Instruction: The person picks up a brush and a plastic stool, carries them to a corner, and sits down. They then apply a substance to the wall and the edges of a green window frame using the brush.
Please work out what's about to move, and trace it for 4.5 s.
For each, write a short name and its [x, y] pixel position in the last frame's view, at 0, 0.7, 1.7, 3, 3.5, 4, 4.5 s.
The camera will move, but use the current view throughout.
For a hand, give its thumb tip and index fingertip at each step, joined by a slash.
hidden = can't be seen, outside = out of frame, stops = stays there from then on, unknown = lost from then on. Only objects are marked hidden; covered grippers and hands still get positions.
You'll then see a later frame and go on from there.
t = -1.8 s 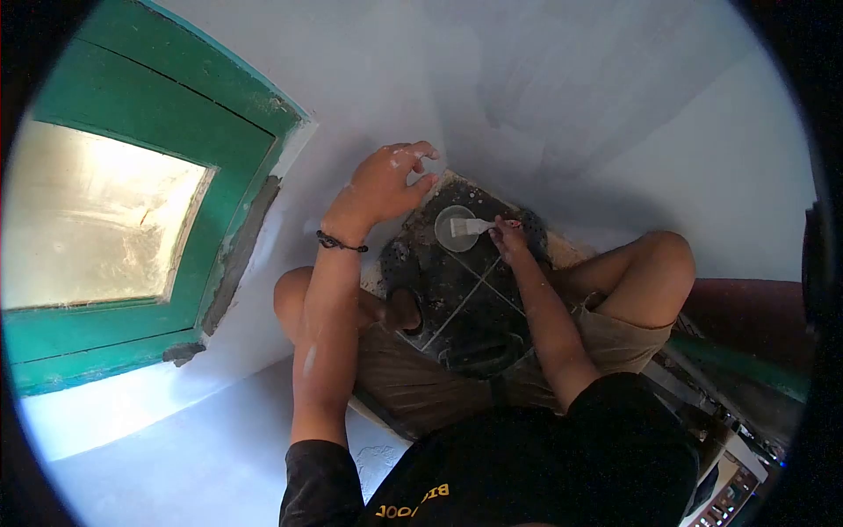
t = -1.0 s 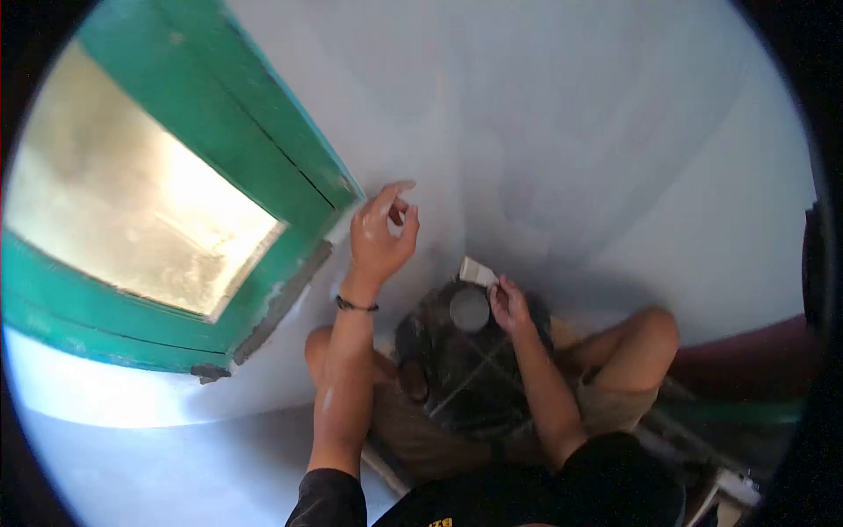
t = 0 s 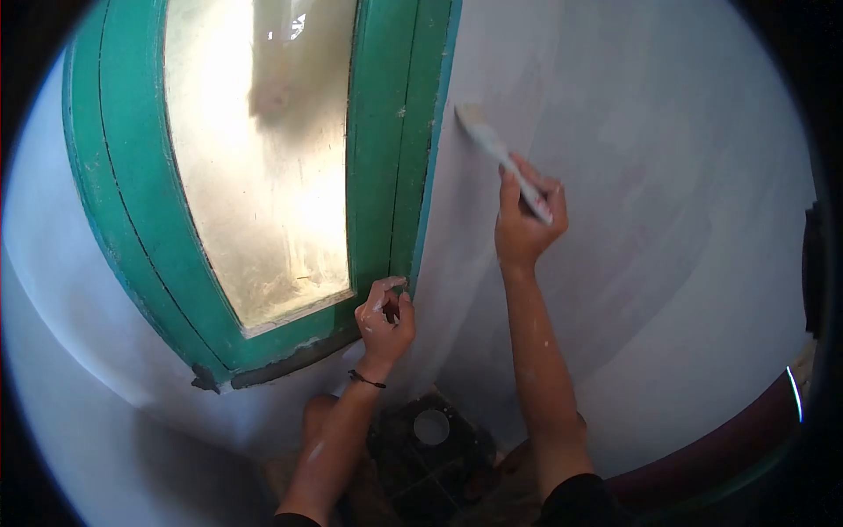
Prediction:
white paintbrush: [501, 154] [491, 174] [530, 78] [495, 170] [504, 131] [491, 203] [482, 223]
left hand: [405, 291]/[402, 280] [410, 293]/[408, 282] [411, 293]/[410, 284] [409, 295]/[409, 285] [419, 295]/[419, 285] stops
right hand: [508, 172]/[519, 170] [499, 189]/[514, 191] [549, 79]/[556, 77] [504, 194]/[511, 192] [513, 144]/[524, 140] [499, 223]/[510, 217] [487, 225]/[499, 222]

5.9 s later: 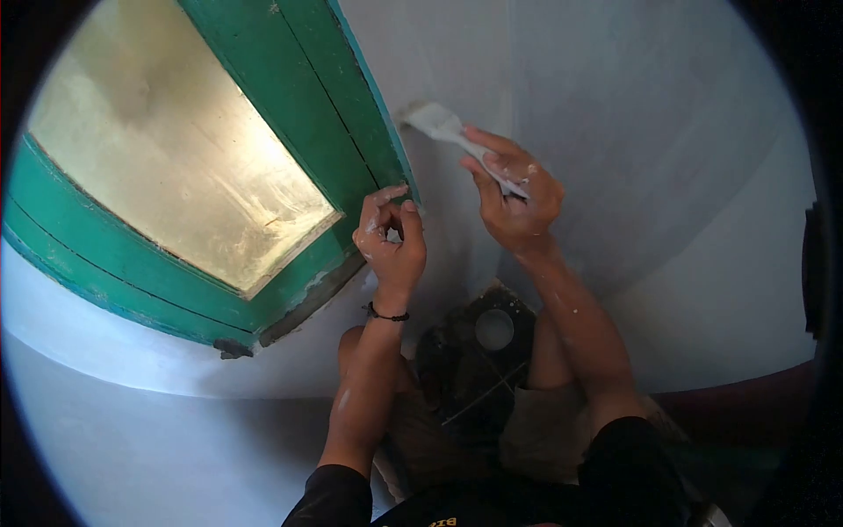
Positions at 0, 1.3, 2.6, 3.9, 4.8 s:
white paintbrush: [461, 140] [469, 201] [477, 221] [468, 182] [467, 236]
left hand: [407, 201]/[405, 191] [404, 200]/[400, 192] [405, 203]/[377, 179] [405, 203]/[376, 178] [397, 203]/[368, 181]
right hand: [463, 158]/[490, 160] [474, 219]/[487, 209] [478, 230]/[488, 216] [472, 197]/[492, 191] [470, 249]/[483, 238]

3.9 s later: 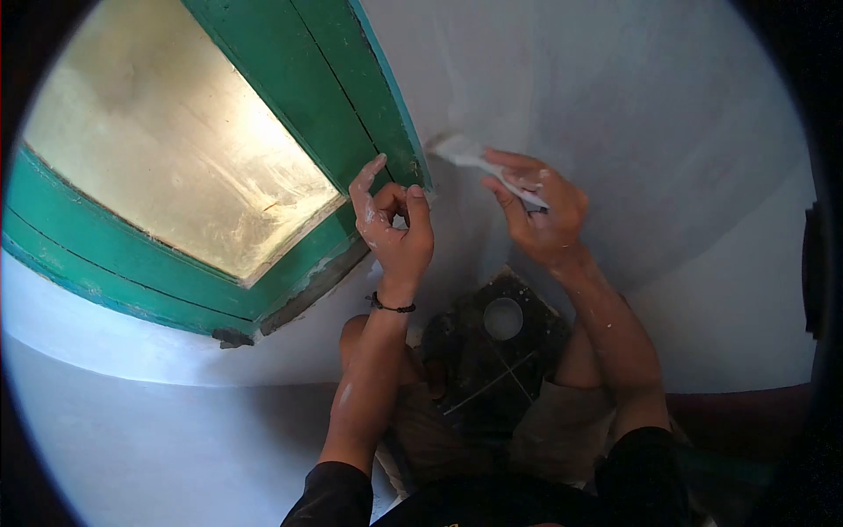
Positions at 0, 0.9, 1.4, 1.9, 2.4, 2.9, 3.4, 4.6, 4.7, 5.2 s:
white paintbrush: [485, 166] [481, 225] [493, 163] [499, 189] [490, 191] [491, 193] [480, 210] [495, 222] [488, 207] [485, 177]
right hand: [489, 183]/[511, 178] [484, 238]/[499, 228] [507, 179]/[533, 189] [512, 190]/[533, 204] [502, 195]/[523, 199] [499, 207]/[521, 207] [490, 225]/[498, 212] [497, 231]/[501, 216] [498, 218]/[504, 207] [494, 200]/[515, 201]

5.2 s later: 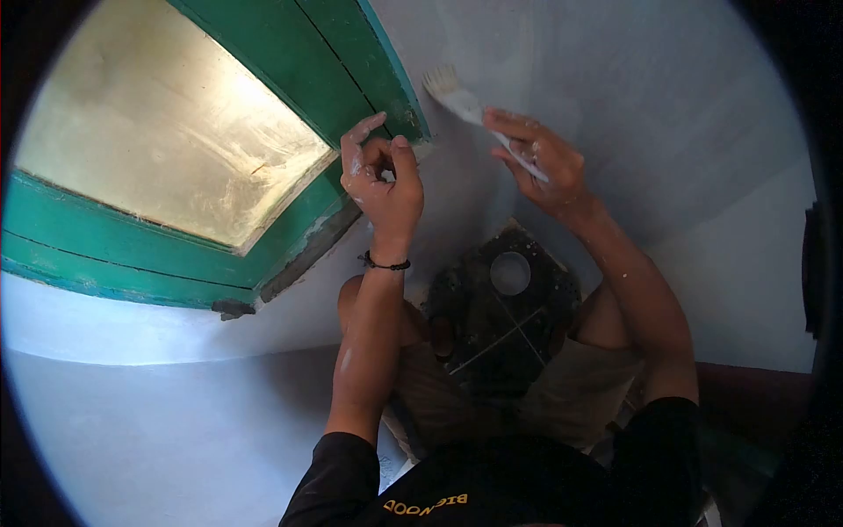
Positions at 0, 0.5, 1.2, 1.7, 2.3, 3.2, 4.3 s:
white paintbrush: [485, 123] [493, 166] [492, 79] [517, 158] [515, 156] [518, 153] [525, 151]
left hand: [399, 136]/[381, 119] [396, 134]/[377, 119] [397, 133]/[378, 119] [406, 132]/[388, 115] [419, 126]/[400, 111] [424, 128]/[408, 111] [369, 219]/[228, 187]
right hand: [496, 148]/[518, 148] [505, 178]/[502, 163] [499, 103]/[518, 95] [523, 169]/[524, 152] [522, 162]/[531, 151] [527, 160]/[535, 149] [532, 161]/[542, 149]

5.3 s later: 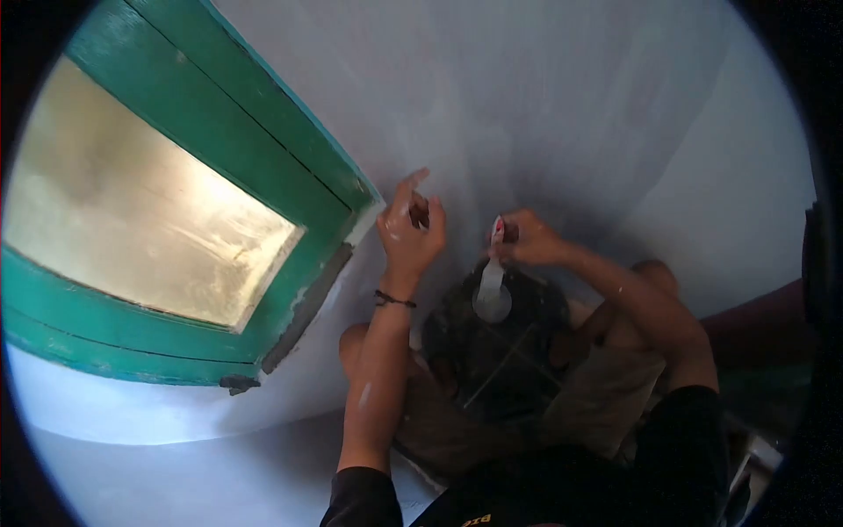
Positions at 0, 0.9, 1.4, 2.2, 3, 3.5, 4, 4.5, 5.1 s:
white paintbrush: [494, 263] [494, 297] [498, 291] [513, 296] [490, 232] outside [423, 149] outside [473, 231]
left hand: [433, 195]/[427, 175] [450, 249]/[461, 240] [449, 255]/[459, 243] [466, 271]/[461, 251] [394, 218]/[395, 199] [368, 209]/[349, 191] [355, 215]/[333, 195] [355, 213]/[334, 197] [364, 215]/[341, 197]
right hand: [492, 250]/[495, 245] [493, 294]/[499, 289] [499, 286]/[505, 286] [526, 284]/[525, 291] [502, 227]/[499, 232] outside [451, 155]/[462, 168] outside/[452, 25] [481, 227]/[491, 233]

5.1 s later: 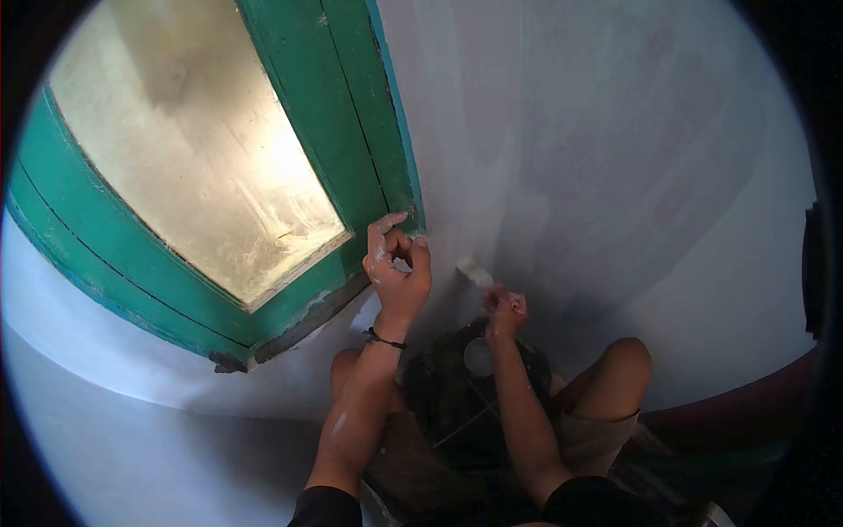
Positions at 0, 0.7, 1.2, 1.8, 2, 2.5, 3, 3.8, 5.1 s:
white paintbrush: [489, 285] [523, 94] [501, 290] [528, 110] [514, 147] [512, 264] [545, 98] [529, 136] [515, 277]
left hand: [418, 240]/[405, 217] [417, 238]/[403, 216] [422, 237]/[409, 216] [431, 233]/[420, 215] [431, 234]/[419, 216] [438, 235]/[428, 216] [439, 236]/[429, 218] [449, 236]/[442, 217] [453, 239]/[448, 222]
right hand: [497, 284]/[504, 291] [546, 102]/[555, 116] [506, 288]/[512, 295] [548, 111]/[563, 133] [535, 155]/[539, 167] [520, 257]/[525, 266] [547, 105]/[555, 115] [532, 127]/[542, 146] [528, 281]/[528, 287]

